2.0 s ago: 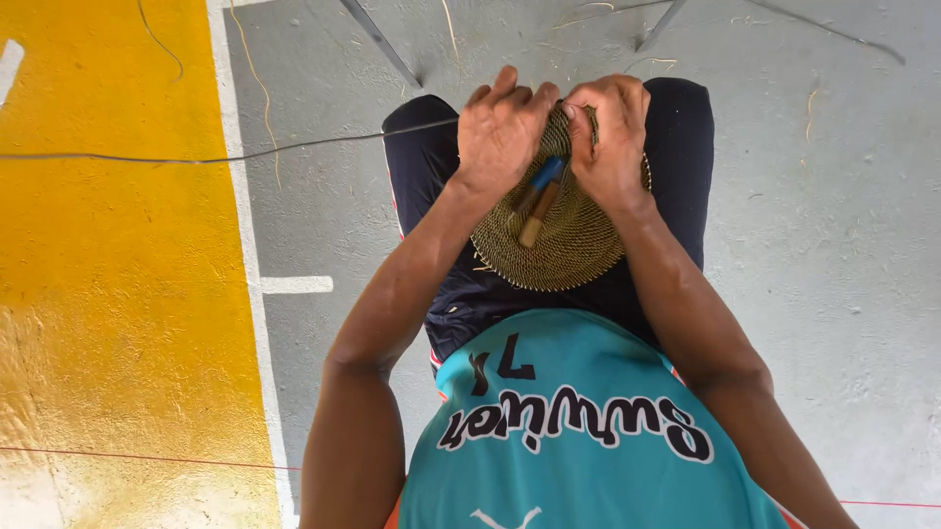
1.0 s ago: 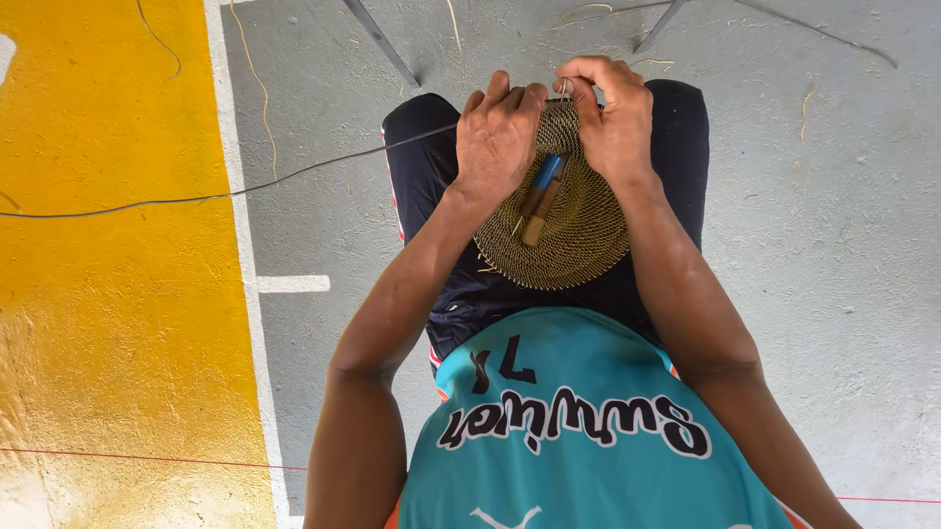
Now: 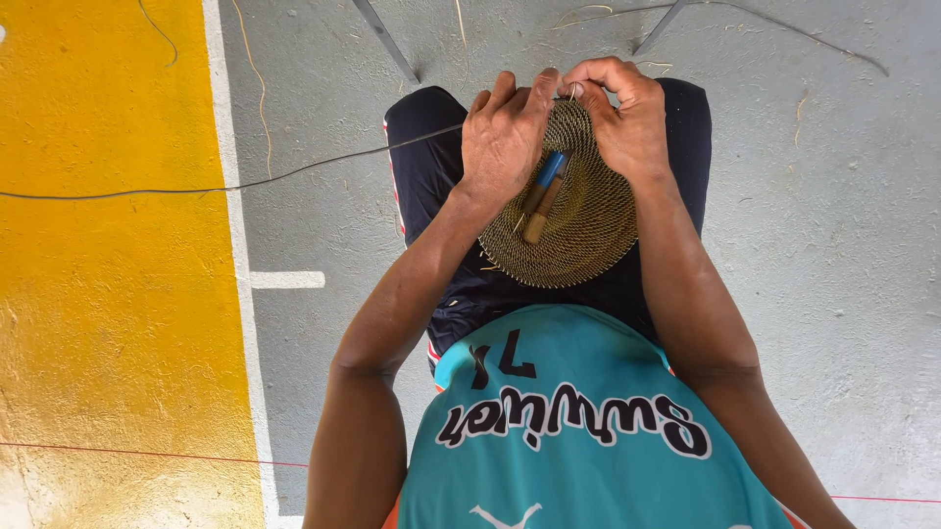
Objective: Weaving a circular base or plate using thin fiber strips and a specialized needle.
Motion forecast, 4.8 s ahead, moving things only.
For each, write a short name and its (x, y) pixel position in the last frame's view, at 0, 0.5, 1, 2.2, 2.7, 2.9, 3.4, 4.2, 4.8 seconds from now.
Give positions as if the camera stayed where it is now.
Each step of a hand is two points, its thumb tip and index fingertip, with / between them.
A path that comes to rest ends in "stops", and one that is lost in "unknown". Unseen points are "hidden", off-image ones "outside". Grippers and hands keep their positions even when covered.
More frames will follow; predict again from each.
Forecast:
round woven fiber plate: (557, 193) (556, 193) (556, 187) (552, 207) (553, 211) (555, 207) stops
long dark core strand: (235, 187) (235, 164) (240, 151) (251, 213) (254, 158) (246, 131) (247, 187) (250, 174) (251, 169)
short pale fiber strip: (572, 91) hidden hidden (563, 130) (578, 107) (583, 100) (570, 99) hidden hidden
left hand: (546, 101)/(550, 66) (545, 102)/(563, 77) (537, 91)/(562, 43) (541, 124)/(517, 112) (539, 118)/(546, 108) (543, 120)/(557, 104) (569, 113)/(550, 96) (549, 114)/(568, 81) (555, 107)/(546, 104)
right hand: (569, 86)/(569, 80) (569, 116)/(568, 107) (587, 101)/(602, 83) (585, 124)/(586, 115) (577, 107)/(581, 109) (586, 95)/(593, 97) (569, 105)/(569, 87) (572, 103)/(569, 94) (567, 129)/(568, 125)

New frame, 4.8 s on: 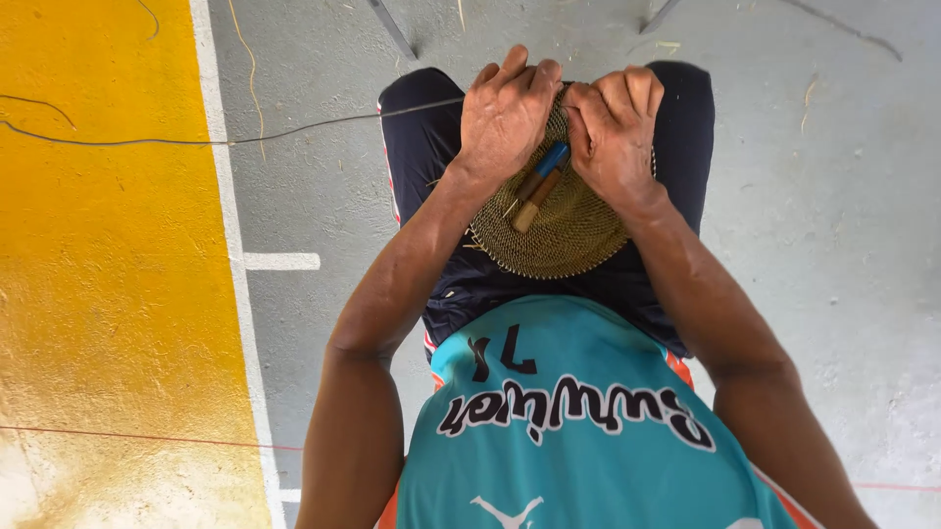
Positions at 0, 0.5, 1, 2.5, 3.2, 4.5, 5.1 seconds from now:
long dark core strand: (235, 141) (232, 127) (234, 130) (230, 117) (243, 113) (244, 132) (262, 122)
short pale fiber strip: hidden (579, 72) (569, 89) hidden hidden (562, 103) (563, 99)
right hand: (565, 106)/(567, 101) (587, 49)/(598, 46) (569, 102)/(570, 82) (565, 99)/(568, 101) (542, 185)/(543, 172) (549, 128)/(539, 118) (553, 119)/(538, 114)

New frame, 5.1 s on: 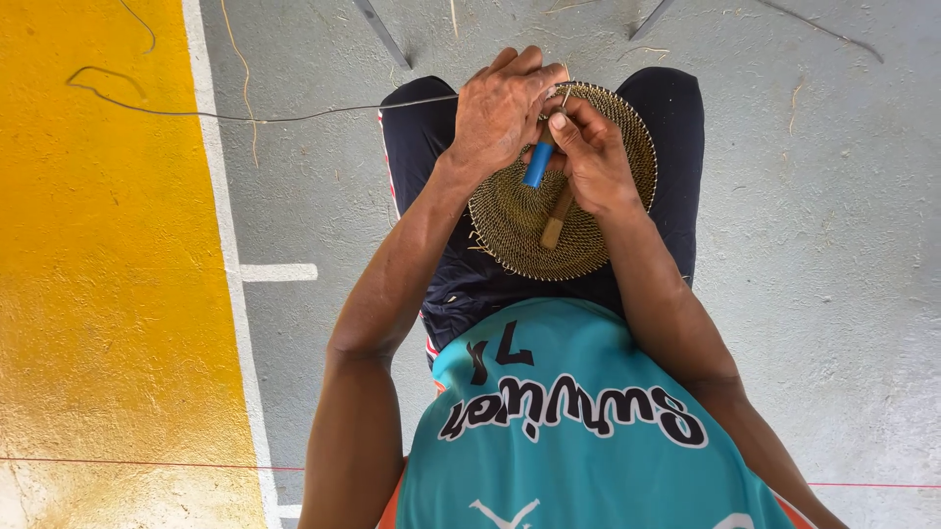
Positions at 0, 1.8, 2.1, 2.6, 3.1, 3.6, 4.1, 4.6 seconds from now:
long pale fiber strip: hidden hidden (494, 41) (731, 16) outside (615, 11) (605, 19) (602, 19)
long dark core strand: (265, 121) (212, 127) (254, 132) (234, 123) (249, 132) (237, 126) (239, 124) (229, 104)
left hand: (553, 96)/(558, 74) (561, 86)/(554, 72) (554, 55)/(547, 57) (545, 50)/(558, 37) (546, 87)/(543, 80) (548, 89)/(544, 78) (548, 89)/(546, 76) (547, 82)/(545, 70)
right hand: (556, 117)/(541, 112) outside (569, 37)/(571, 38) outside/(925, 4) (779, 26)/(778, 27) (609, 8)/(608, 12) (573, 59)/(572, 67) (574, 55)/(570, 68)

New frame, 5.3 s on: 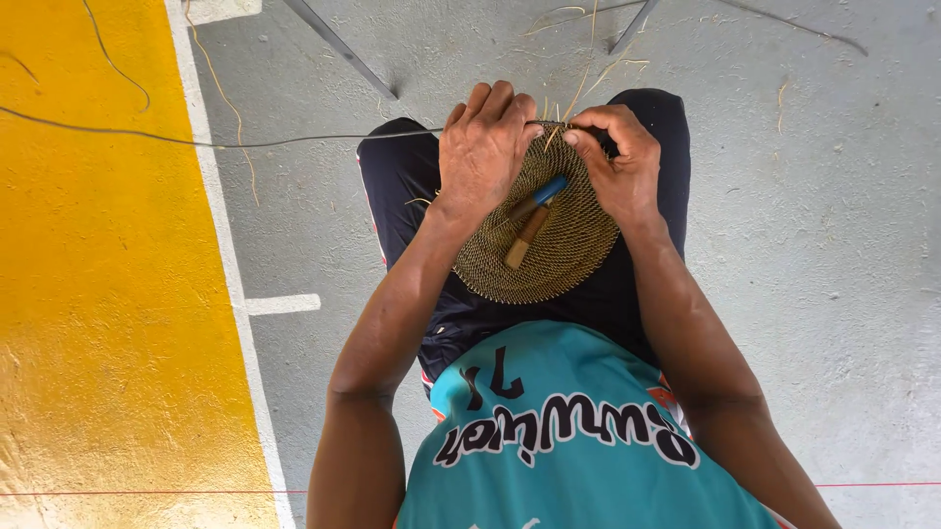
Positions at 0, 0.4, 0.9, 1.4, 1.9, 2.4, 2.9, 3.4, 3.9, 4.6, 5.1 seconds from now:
long pale fiber strip: (578, 94) (581, 91) (577, 90) (574, 95) (566, 89) (573, 131) (611, 120) (615, 122) (614, 121) (614, 113) (592, 106)
long dark core strand: (228, 145) (227, 177) (234, 192) (234, 179) (227, 203) (232, 198) (233, 194) (233, 199) (236, 199) stops
left hand: (541, 135)/(524, 117) (533, 132)/(508, 115) (549, 129)/(519, 109) (543, 120)/(532, 116) (535, 112)/(528, 101) (524, 127)/(547, 109) (525, 130)/(548, 115) (525, 130)/(551, 116) (521, 134)/(550, 118) (532, 125)/(537, 95) (533, 116)/(529, 109)
right hand: (567, 132)/(575, 124) (569, 124)/(583, 127) (563, 126)/(578, 128) (560, 129)/(577, 125) (612, 157)/(606, 156) (575, 105)/(573, 94) (572, 102)/(576, 96) (572, 103)/(573, 98) (571, 104)/(574, 98) (561, 112)/(565, 118) (567, 114)/(563, 108)

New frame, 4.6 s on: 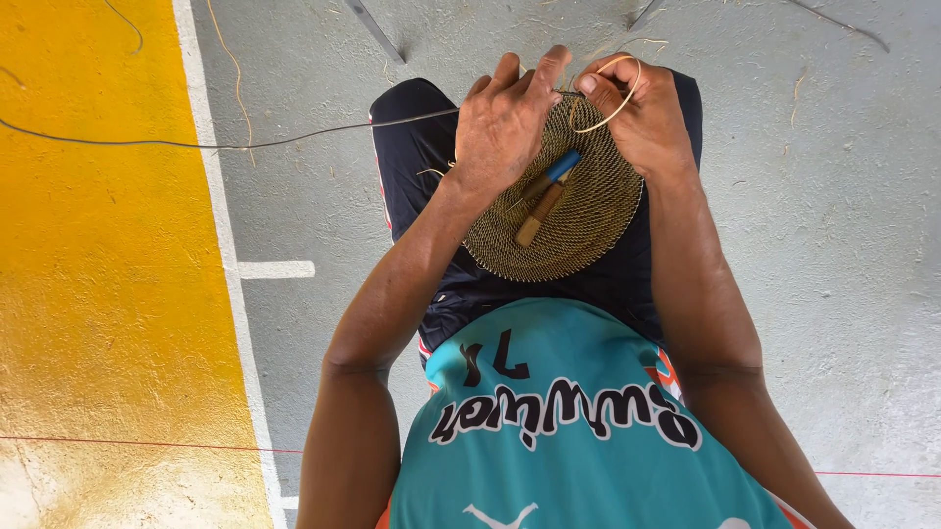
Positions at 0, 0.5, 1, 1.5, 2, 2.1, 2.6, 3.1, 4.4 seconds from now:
long pale fiber strip: (635, 85) (613, 75) (561, 93) (599, 161) (563, 143) (602, 184) (593, 215) (734, 205) (592, 37)
long dark core strand: (228, 147) (230, 146) (236, 153) (230, 140) (229, 127) (230, 127) (229, 142) (226, 151) (226, 139)
left hand: (548, 93)/(556, 60) (550, 83)/(546, 75) (551, 82)/(535, 82) (555, 80)/(537, 84) (558, 84)/(545, 82) (558, 84)/(546, 81) (556, 81)/(545, 82) (553, 75)/(542, 77) (549, 77)/(541, 72)
right hand: (579, 80)/(583, 87) (586, 83)/(582, 76) (532, 170)/(548, 143) (502, 204)/(511, 172) (537, 166)/(536, 165) (538, 189)/(530, 188) (541, 224)/(534, 227) (620, 178)/(619, 184) (563, 98)/(560, 99)

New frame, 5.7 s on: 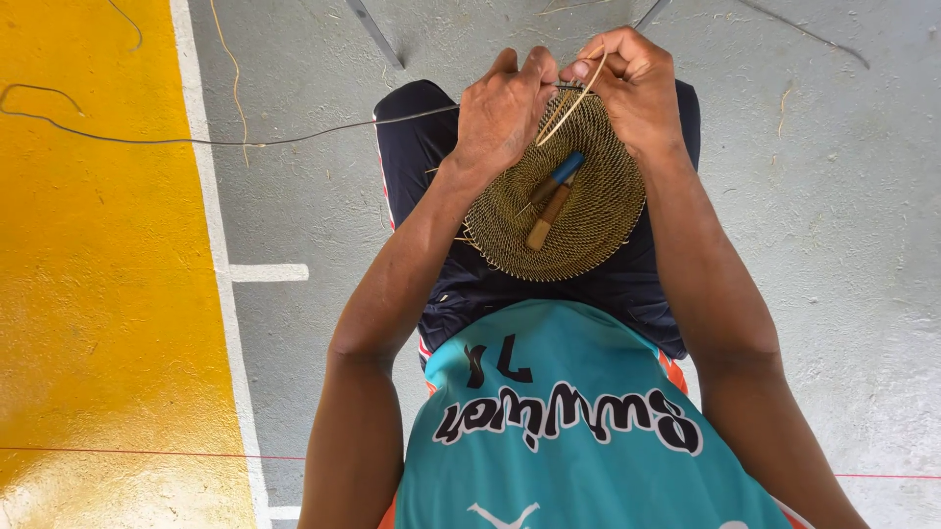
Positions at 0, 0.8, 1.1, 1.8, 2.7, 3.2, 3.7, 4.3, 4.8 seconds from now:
long pale fiber strip: (587, 88) (590, 88) (570, 80) (534, 75) (558, 137) (524, 150) (651, 224) (690, 243) (693, 224)
long dark core strand: (235, 143) (226, 137) (231, 139) (231, 120) (226, 98) (219, 96) (206, 108) (182, 107) (219, 109)
left hand: (554, 90)/(542, 80) (553, 88)/(547, 84) (547, 82)/(558, 73) (559, 82)/(555, 77) (566, 85)/(559, 77) (559, 82)/(574, 73) (565, 93)/(579, 57) (564, 89)/(561, 76) (556, 83)/(561, 68)
right hand: (577, 62)/(581, 56) (571, 70)/(568, 72) (578, 98)/(585, 82) (547, 137)/(549, 136) (533, 193)/(530, 196) (503, 252)/(504, 253) (628, 131)/(630, 109) (590, 89)/(588, 76) (588, 81)/(591, 58)

